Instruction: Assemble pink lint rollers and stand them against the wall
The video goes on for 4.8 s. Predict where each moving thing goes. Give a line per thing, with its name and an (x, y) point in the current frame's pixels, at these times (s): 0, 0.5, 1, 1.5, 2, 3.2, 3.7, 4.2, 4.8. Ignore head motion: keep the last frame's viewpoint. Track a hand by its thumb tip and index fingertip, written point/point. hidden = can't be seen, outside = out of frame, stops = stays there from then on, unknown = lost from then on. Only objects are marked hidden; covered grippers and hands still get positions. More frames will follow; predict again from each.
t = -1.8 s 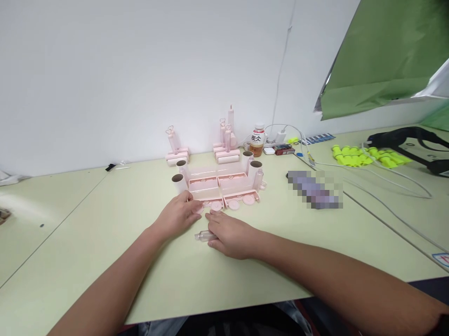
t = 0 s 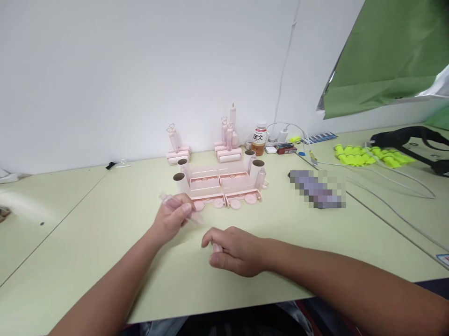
translucent pink roller handle: (182, 208) (175, 195) stops
pink hanging loop cap: (217, 248) (214, 226) (217, 225) (214, 225) (186, 215) (185, 204) stops
left hand: (191, 202)/(190, 212) (188, 198)/(179, 202) (186, 200)/(176, 204) (189, 208)/(177, 214) (187, 219)/(179, 220) (194, 230)/(177, 226) (198, 231)/(179, 229) (197, 231)/(179, 230) (173, 215)/(165, 225)
right hand: (211, 262)/(204, 250) (215, 225)/(206, 220) (220, 225)/(217, 217) (216, 225)/(215, 215) (216, 228)/(212, 222) (214, 233)/(212, 232) stops

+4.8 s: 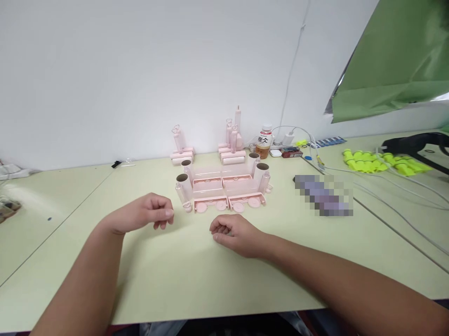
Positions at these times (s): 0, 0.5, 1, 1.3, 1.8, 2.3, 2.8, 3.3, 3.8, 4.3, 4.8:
white lint roll: (260, 176) (260, 176) (260, 176) (261, 177) (254, 158) (212, 209) (218, 210) (223, 215) (222, 217) stops
pink round end cap: (239, 207) (239, 207) (239, 207) (239, 207) (239, 207) (237, 207) (236, 213) (230, 199) (231, 206) (226, 208) (225, 207)
left hand: (175, 216)/(167, 226) (203, 199)/(196, 209) (254, 265)/(249, 269) (253, 265)/(250, 267) (226, 205)/(235, 211) (221, 204)/(212, 193) (231, 218)/(225, 206) (234, 225)/(230, 211) (234, 226)/(230, 213) (234, 222)/(230, 210) (233, 223)/(230, 208)
right hand: (215, 238)/(213, 236) (215, 235)/(212, 236) (277, 169)/(263, 168) (275, 171)/(265, 172) (279, 170)/(268, 166) (242, 211)/(247, 216) (240, 214)/(245, 222) (234, 206)/(230, 202) (232, 211)/(230, 206) (232, 215)/(232, 213) (229, 214)/(226, 207)

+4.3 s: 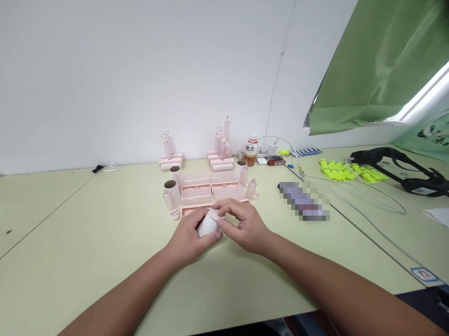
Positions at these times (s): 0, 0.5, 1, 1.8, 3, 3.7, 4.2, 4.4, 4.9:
white lint roll: (208, 224) (208, 224) (209, 223) (202, 227) (198, 214) (203, 211) (205, 210) (204, 209) (212, 219)
pink round end cap: (215, 216) (213, 215) (215, 214) (202, 204) hidden hidden hidden hidden hidden
pink round end cap: hidden hidden hidden hidden (231, 222) (221, 209) (222, 209) (220, 205) (220, 196)
left hand: (222, 230)/(219, 218) (221, 231)/(219, 216) (220, 228)/(217, 214) (208, 216)/(201, 198) (181, 199)/(188, 198) (183, 198)/(189, 203) (189, 199)/(191, 203) (189, 197)/(190, 200) (218, 224)/(210, 201)
right hand: (220, 223)/(220, 221) (217, 222)/(214, 215) (219, 224)/(214, 208) (233, 213)/(240, 219) (236, 228)/(236, 227) (218, 218)/(228, 218) (217, 218)/(226, 215) (219, 221)/(227, 203) (217, 215)/(215, 195)

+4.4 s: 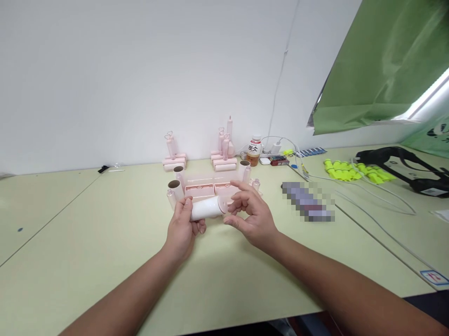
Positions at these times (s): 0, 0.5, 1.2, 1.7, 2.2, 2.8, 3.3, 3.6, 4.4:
white lint roll: (208, 208) (216, 218) (201, 215) (193, 209) (204, 216) (210, 222) (217, 226) (214, 230) (214, 231)
pink round end cap: hidden hidden (194, 236) (190, 230) (204, 238) (206, 246) hidden hidden hidden
pink round end cap: (224, 204) (224, 196) hidden hidden hidden hidden (228, 218) (224, 228) (221, 230)
pink roller housing: hidden hidden (238, 205) (234, 204) (219, 244) (224, 239) (229, 231) (229, 223) (229, 224)
left hand: (192, 196)/(194, 199) (222, 223)/(213, 200) (202, 213)/(205, 192) (196, 207)/(197, 188) (209, 213)/(202, 193) (217, 223)/(211, 197) (217, 242)/(226, 203) (228, 243)/(228, 220) (231, 246)/(213, 229)
right hand: (223, 220)/(230, 202) (221, 214)/(219, 194) (252, 217)/(259, 219) (254, 199)/(249, 199) (220, 217)/(228, 223) (222, 205)/(227, 221) (227, 206)/(225, 222) (222, 227)/(222, 230) (219, 235)/(223, 233)

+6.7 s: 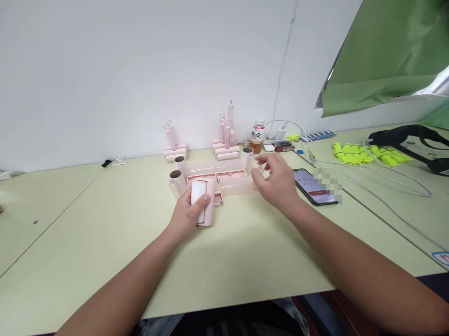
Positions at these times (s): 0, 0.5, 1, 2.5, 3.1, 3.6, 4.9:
translucent pink roller handle: (257, 175) (258, 172) (237, 183) (227, 202) (228, 205) (234, 197) (229, 193)
pink hanging loop cap: (262, 182) (262, 182) (262, 182) (262, 182) (262, 182) hidden (256, 173)
left hand: (210, 194)/(206, 196) (207, 192)/(205, 193) (206, 191)/(202, 191) (213, 202)/(208, 197) (218, 204)/(214, 197) (211, 198)/(205, 195) (205, 193)/(202, 193)
right hand: (255, 169)/(253, 161) (254, 175)/(257, 177) (233, 193)/(229, 185) (225, 213)/(212, 202) (224, 215)/(215, 209) (299, 155)/(281, 187) (255, 168)/(258, 175)

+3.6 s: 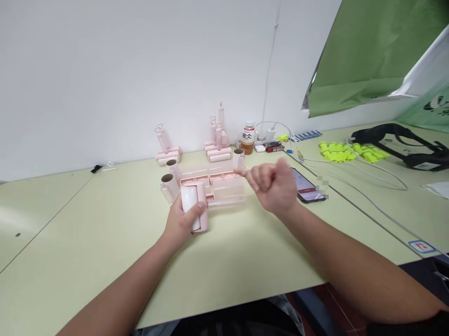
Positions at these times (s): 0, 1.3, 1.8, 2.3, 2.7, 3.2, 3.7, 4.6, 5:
white lint roll: (190, 205) (185, 203) (182, 203) (184, 206) (182, 205) (246, 172) (250, 158) (216, 184) (215, 190)
pink roller housing: (203, 204) (198, 203) (195, 202) (196, 204) (196, 203) (259, 168) (263, 157) (227, 183) (223, 189)
translucent pink roller handle: (226, 200) (222, 195) (217, 193) (219, 197) (219, 196) (278, 159) (289, 154) (256, 180) (248, 185)
pink hanging loop cap: hidden (249, 174) (238, 188) (241, 192) (239, 191) (304, 149) (320, 149) (280, 176) (274, 180)
translucent roller cover: (227, 189) (227, 189) (227, 189) (227, 189) (227, 189) (227, 189) (260, 202) (199, 188) (206, 193)
left hand: (204, 201)/(199, 198) (198, 197)/(195, 197) (195, 196)/(193, 199) (195, 199)/(194, 197) (194, 197)/(192, 195) (233, 224)/(232, 207) (241, 211)/(251, 200) (206, 191)/(198, 185) (215, 199)/(208, 187)
right hand: (284, 156)/(270, 188) (246, 170)/(250, 176) (234, 181)/(237, 184) (238, 172)/(225, 194) (239, 173)/(225, 191) (271, 148)/(262, 160) (281, 142)/(271, 152) (243, 174)/(236, 177) (234, 180)/(228, 183)

